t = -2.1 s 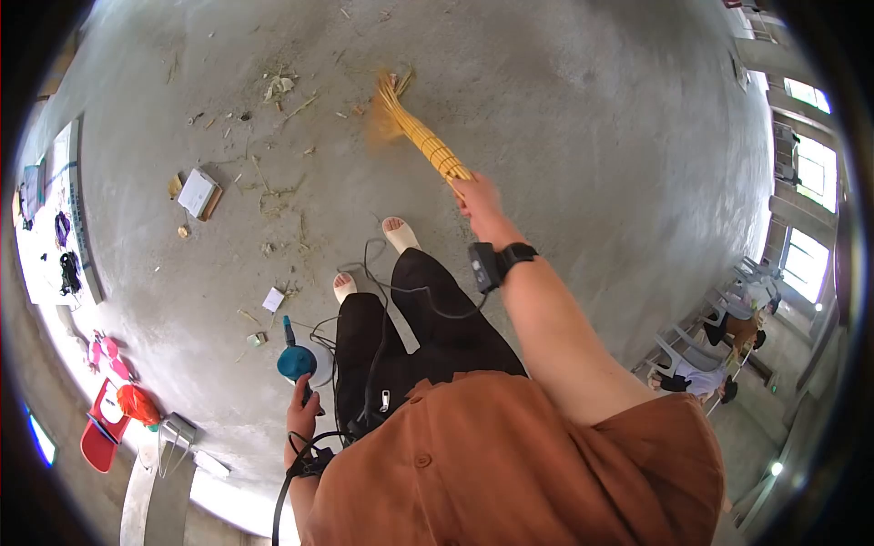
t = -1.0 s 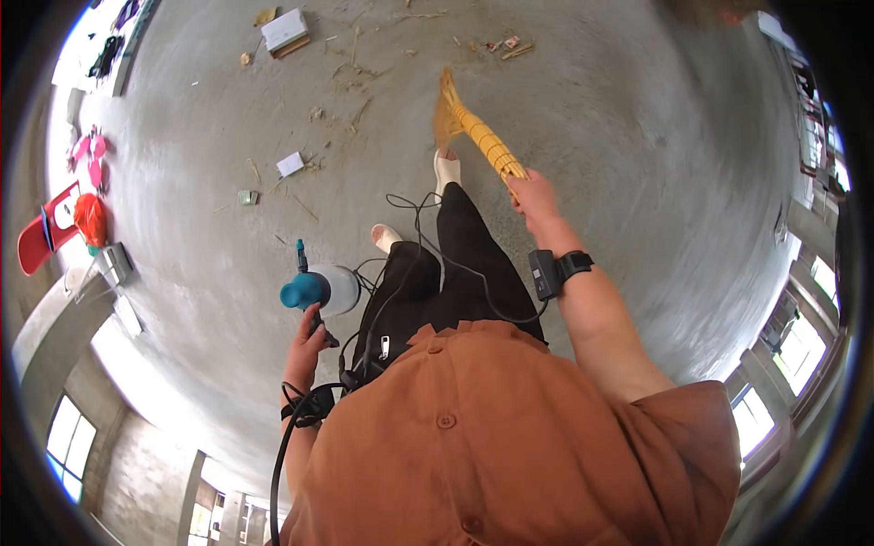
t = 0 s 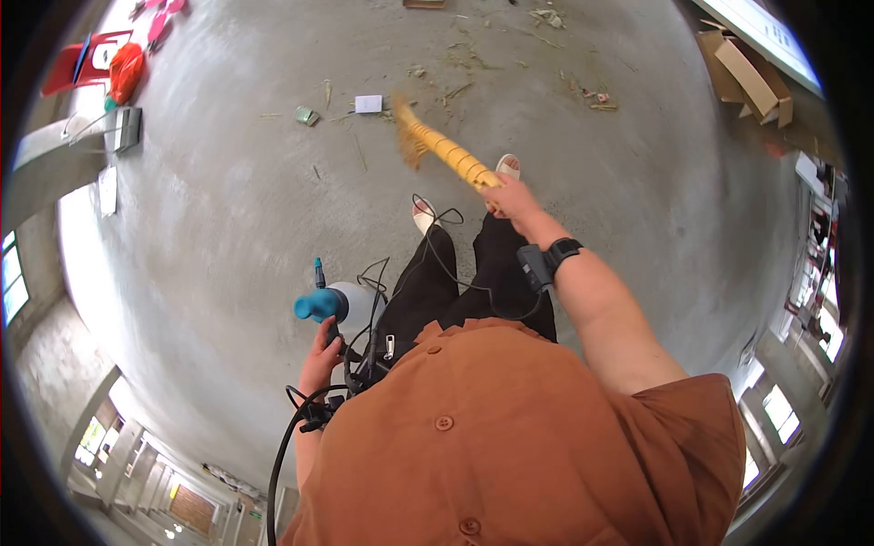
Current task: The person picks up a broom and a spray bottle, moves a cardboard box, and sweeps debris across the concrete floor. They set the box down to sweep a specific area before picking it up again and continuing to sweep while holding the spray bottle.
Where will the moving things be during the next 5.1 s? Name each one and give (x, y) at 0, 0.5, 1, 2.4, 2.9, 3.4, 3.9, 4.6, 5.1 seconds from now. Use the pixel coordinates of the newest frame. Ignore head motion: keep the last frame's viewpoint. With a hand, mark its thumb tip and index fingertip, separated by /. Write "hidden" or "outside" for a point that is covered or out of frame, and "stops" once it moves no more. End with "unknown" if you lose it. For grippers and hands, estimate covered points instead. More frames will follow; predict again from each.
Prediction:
yellow straw hand broom: (437, 145) (383, 179) (476, 62) (349, 121) (316, 173) (364, 66) (334, 142) (333, 131) (353, 144)
white pump spray bottle with blue top: (337, 304) (334, 331) (346, 337) (318, 307) (322, 319) (337, 323) (312, 307) (305, 309) (302, 306)
small flat white box: (369, 104) (369, 104) (369, 104) (369, 104) (369, 104) (422, 22) (441, 7) stops
left hand: (340, 341)/(335, 319) (342, 363)/(334, 345) (355, 361)/(344, 344) (336, 335)/(327, 317) (339, 342)/(326, 326) (352, 346)/(349, 333) (326, 337)/(315, 318) (320, 336)/(311, 317) (315, 333)/(306, 313)
right hand: (486, 186)/(486, 178) (404, 187)/(410, 187) (513, 103)/(516, 97) (408, 150)/(412, 149) (335, 183)/(341, 183) (397, 100)/(400, 91) (369, 134)/(371, 134) (371, 133)/(370, 129) (401, 157)/(400, 142)

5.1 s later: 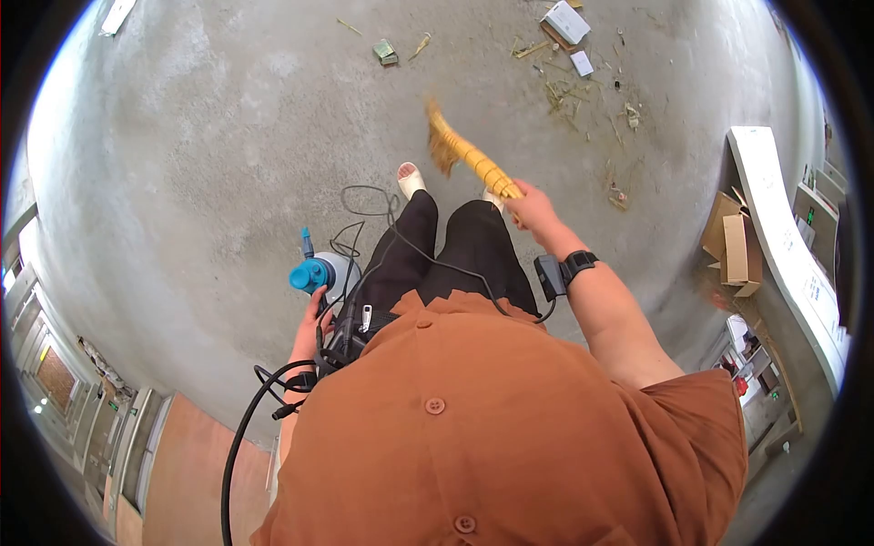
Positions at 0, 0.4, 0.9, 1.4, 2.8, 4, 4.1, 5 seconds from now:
yellow straw hand broom: (466, 152) (490, 128) (437, 94) (459, 135) (544, 10) (638, 4) outside outside
white pump spray bottle with blue top: (322, 276) (326, 273) (324, 272) (322, 280) (308, 263) (288, 260) (288, 262) (268, 267)
left hand: (330, 311)/(324, 284) (332, 312)/(326, 284) (332, 314)/(327, 286) (332, 317)/(326, 291) (328, 302)/(317, 277) (318, 316)/(303, 278) (318, 318)/(302, 280) (320, 361)/(285, 295)
right hand: (508, 203)/(507, 182) (512, 196)/(515, 171) (471, 150)/(467, 131) (492, 190)/(494, 167) (599, 68)/(593, 55) (681, 66)/(674, 63) (684, 67)/(675, 60) outside

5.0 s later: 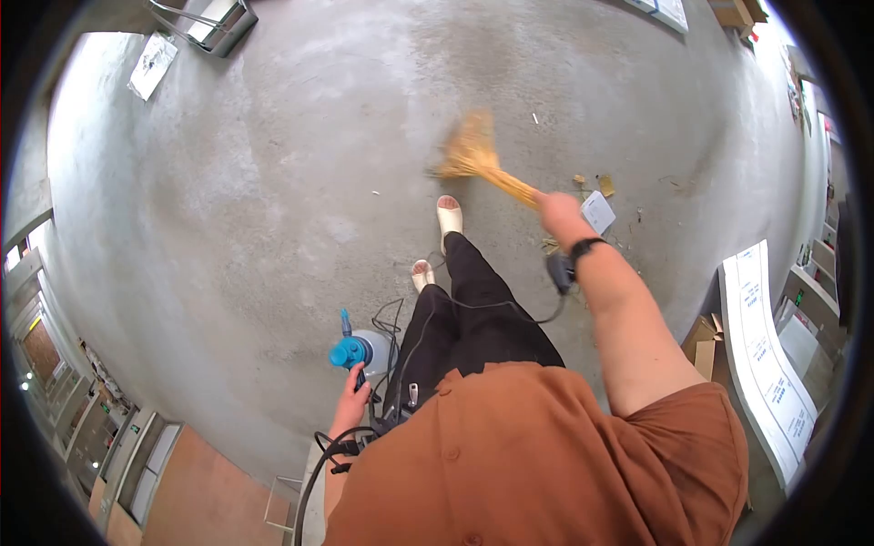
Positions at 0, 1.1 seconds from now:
yellow straw hand broom: (492, 169) (420, 289)
white pump spray bottle with blue top: (359, 352) (359, 384)
left hand: (368, 384)/(362, 362) (362, 416)/(360, 395)
right hand: (545, 207)/(539, 200) (445, 320)/(453, 320)

